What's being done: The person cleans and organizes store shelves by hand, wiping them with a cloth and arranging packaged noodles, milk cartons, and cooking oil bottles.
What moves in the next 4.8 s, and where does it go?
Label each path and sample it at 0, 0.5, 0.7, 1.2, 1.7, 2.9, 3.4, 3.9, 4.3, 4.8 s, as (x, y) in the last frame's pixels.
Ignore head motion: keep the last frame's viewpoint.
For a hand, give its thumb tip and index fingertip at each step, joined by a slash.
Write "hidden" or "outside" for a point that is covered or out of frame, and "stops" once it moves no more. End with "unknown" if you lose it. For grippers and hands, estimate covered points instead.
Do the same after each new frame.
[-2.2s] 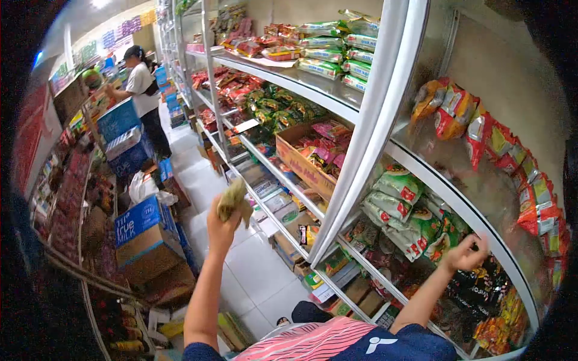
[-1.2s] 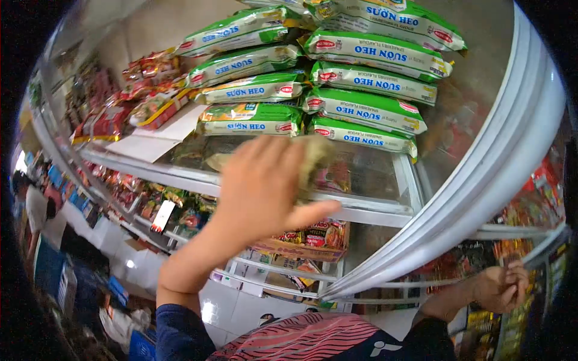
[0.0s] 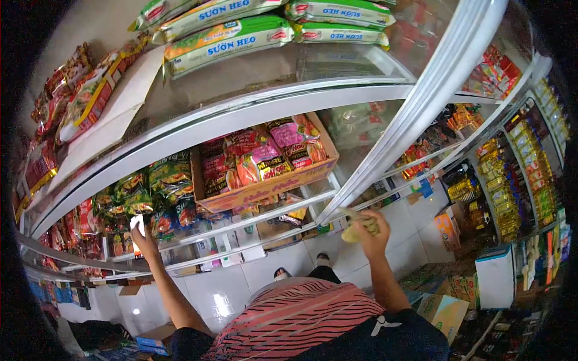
olive-green cleaning cloth: (359, 227) (332, 81) (341, 78) (357, 87) (369, 81) (353, 79) (305, 97) (258, 117) (194, 123) (303, 93)
left hand: (145, 225)/(138, 223) outside outside unknown
right hand: (352, 227)/(359, 216) (329, 81)/(335, 49) (343, 79)/(346, 49) (367, 86)/(354, 55) (378, 95)/(370, 64) (354, 72)/(355, 55) (314, 82)/(309, 66) (266, 100)/(263, 86) (206, 102)/(215, 102) (298, 110)/(291, 100)

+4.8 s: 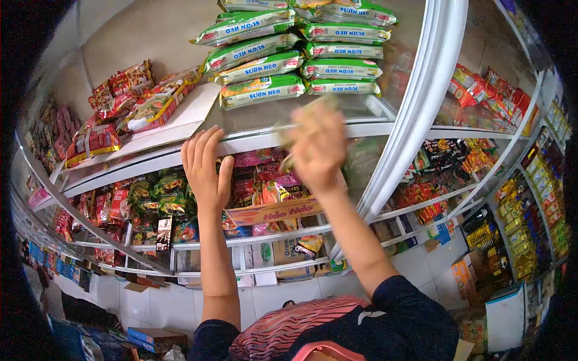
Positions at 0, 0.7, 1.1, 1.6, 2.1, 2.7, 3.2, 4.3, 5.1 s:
olive-green cleaning cloth: (303, 126) (326, 133) (303, 240) (406, 250) (393, 197) (400, 197) (393, 191) (437, 190) (431, 190)
left hand: (233, 155)/(220, 132) (230, 153)/(220, 132) (232, 154)/(222, 131) (408, 258)/(410, 234) (393, 207)/(395, 193) (405, 206)/(398, 194) (403, 198)/(397, 193) (438, 192)/(434, 187) (435, 194)/(432, 188)
right hand: (300, 136)/(295, 130) (314, 141)/(309, 139) (306, 252)/(302, 253) (410, 250)/(412, 246) (436, 249)/(433, 247) (442, 192)/(441, 192) (444, 179)/(442, 181) (446, 182)/(444, 184) (448, 183)/(446, 185)

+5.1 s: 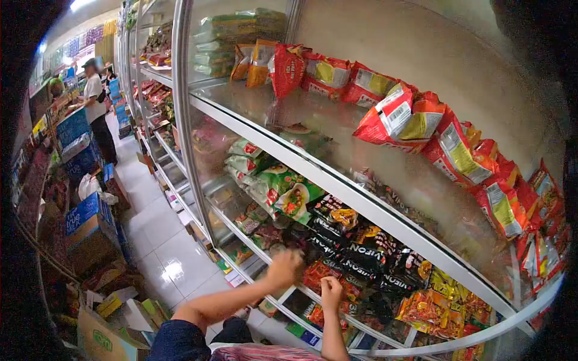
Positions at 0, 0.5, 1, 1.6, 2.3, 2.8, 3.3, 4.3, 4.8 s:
olive-green cleaning cloth: (293, 259) (222, 200) (318, 274) (259, 223) (226, 195) (223, 198) (221, 202) (302, 262) (311, 275)
left hand: (295, 271)/(296, 259) (226, 206)/(223, 200) (314, 278)/(312, 271) (263, 230)/(263, 219) (234, 198)/(232, 194) (322, 291)/(325, 280) (231, 211)/(230, 206) (307, 270)/(305, 262) (271, 252)/(260, 233)
right hand: (323, 278)/(322, 280) (319, 280)/(318, 282) (332, 277)/(327, 283) (334, 275)/(330, 279) (330, 279)/(327, 282) (335, 278)/(332, 281) (325, 279)/(323, 279) (336, 280)/(332, 280) (314, 283)/(318, 272)

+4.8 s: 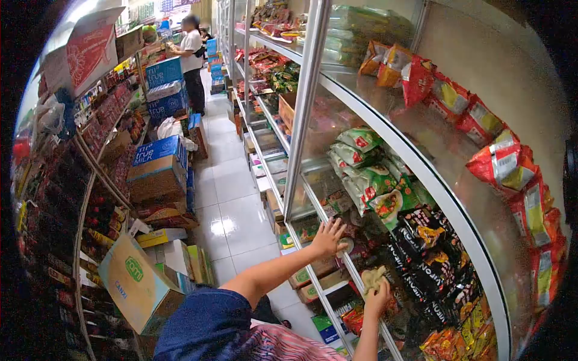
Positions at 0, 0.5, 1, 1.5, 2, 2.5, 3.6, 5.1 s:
olive-green cleaning cloth: (374, 279) (359, 238) (388, 319) (396, 328) (365, 266) (350, 268) (154, 286) (114, 261)
left hand: (347, 245)/(343, 224) (348, 247)/(344, 224) (332, 244)/(345, 240) (334, 240)/(340, 226) (347, 245)/(344, 224) (339, 244)/(340, 226) (125, 293)/(114, 291) (114, 278)/(103, 279)
right hand: (374, 287)/(382, 278) (364, 244)/(362, 232) (384, 323)/(392, 317) (391, 332)/(398, 325) (363, 271)/(366, 262) (347, 277)/(353, 267) (155, 283)/(146, 275) (120, 264)/(111, 260)

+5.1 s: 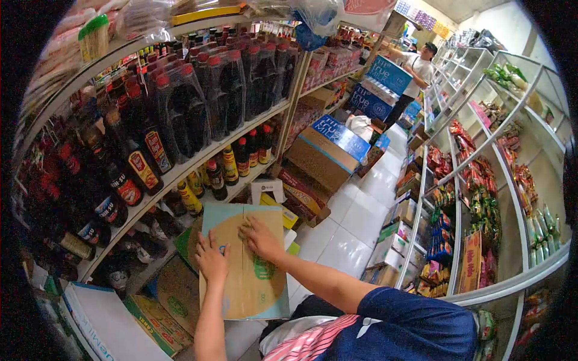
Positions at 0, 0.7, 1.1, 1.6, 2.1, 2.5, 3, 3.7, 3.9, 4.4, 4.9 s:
olive-green cleaning cloth: (246, 233) (243, 305) (260, 200) (248, 312) (257, 213) (239, 306) (272, 308) (211, 293) (205, 275) (215, 199) (210, 265)
left hand: (226, 246)/(209, 232) (218, 247)/(208, 234) (218, 247)/(208, 234) (216, 246)/(207, 233) (217, 247)/(208, 233) (217, 246)/(209, 232) (269, 296)/(253, 285) (237, 294)/(215, 286) (226, 276)/(203, 268) (233, 199)/(216, 190) (228, 272)/(216, 260)
right hand: (250, 241)/(243, 227) (250, 311)/(239, 295) (256, 213)/(258, 199) (258, 319)/(244, 307) (257, 221)/(256, 205) (242, 315)/(234, 298) (269, 263)/(268, 252) (250, 272)/(251, 256) (243, 265)/(243, 247) (242, 260)/(242, 242) (242, 261)/(241, 243)

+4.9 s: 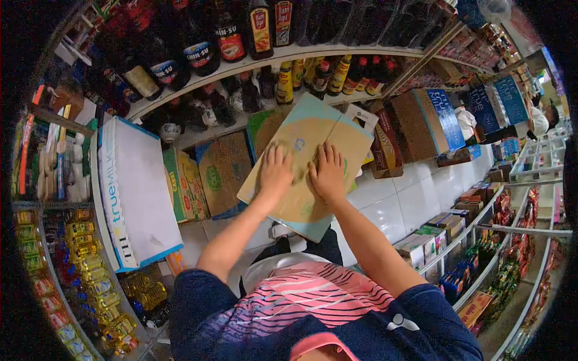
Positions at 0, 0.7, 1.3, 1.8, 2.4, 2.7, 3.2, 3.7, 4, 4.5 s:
olive-green cleaning cloth: (279, 151) (266, 165) (305, 106) (246, 191) (303, 228) (330, 243) (338, 228) (342, 206) (344, 193) (361, 147)
left hand: (293, 167)/(289, 149) (270, 156)/(267, 156) (308, 99)/(307, 98) (253, 183)/(250, 172) (299, 224)/(303, 221) (315, 230)/(326, 228) (342, 200)/(327, 186) (317, 139)/(302, 122) unknown

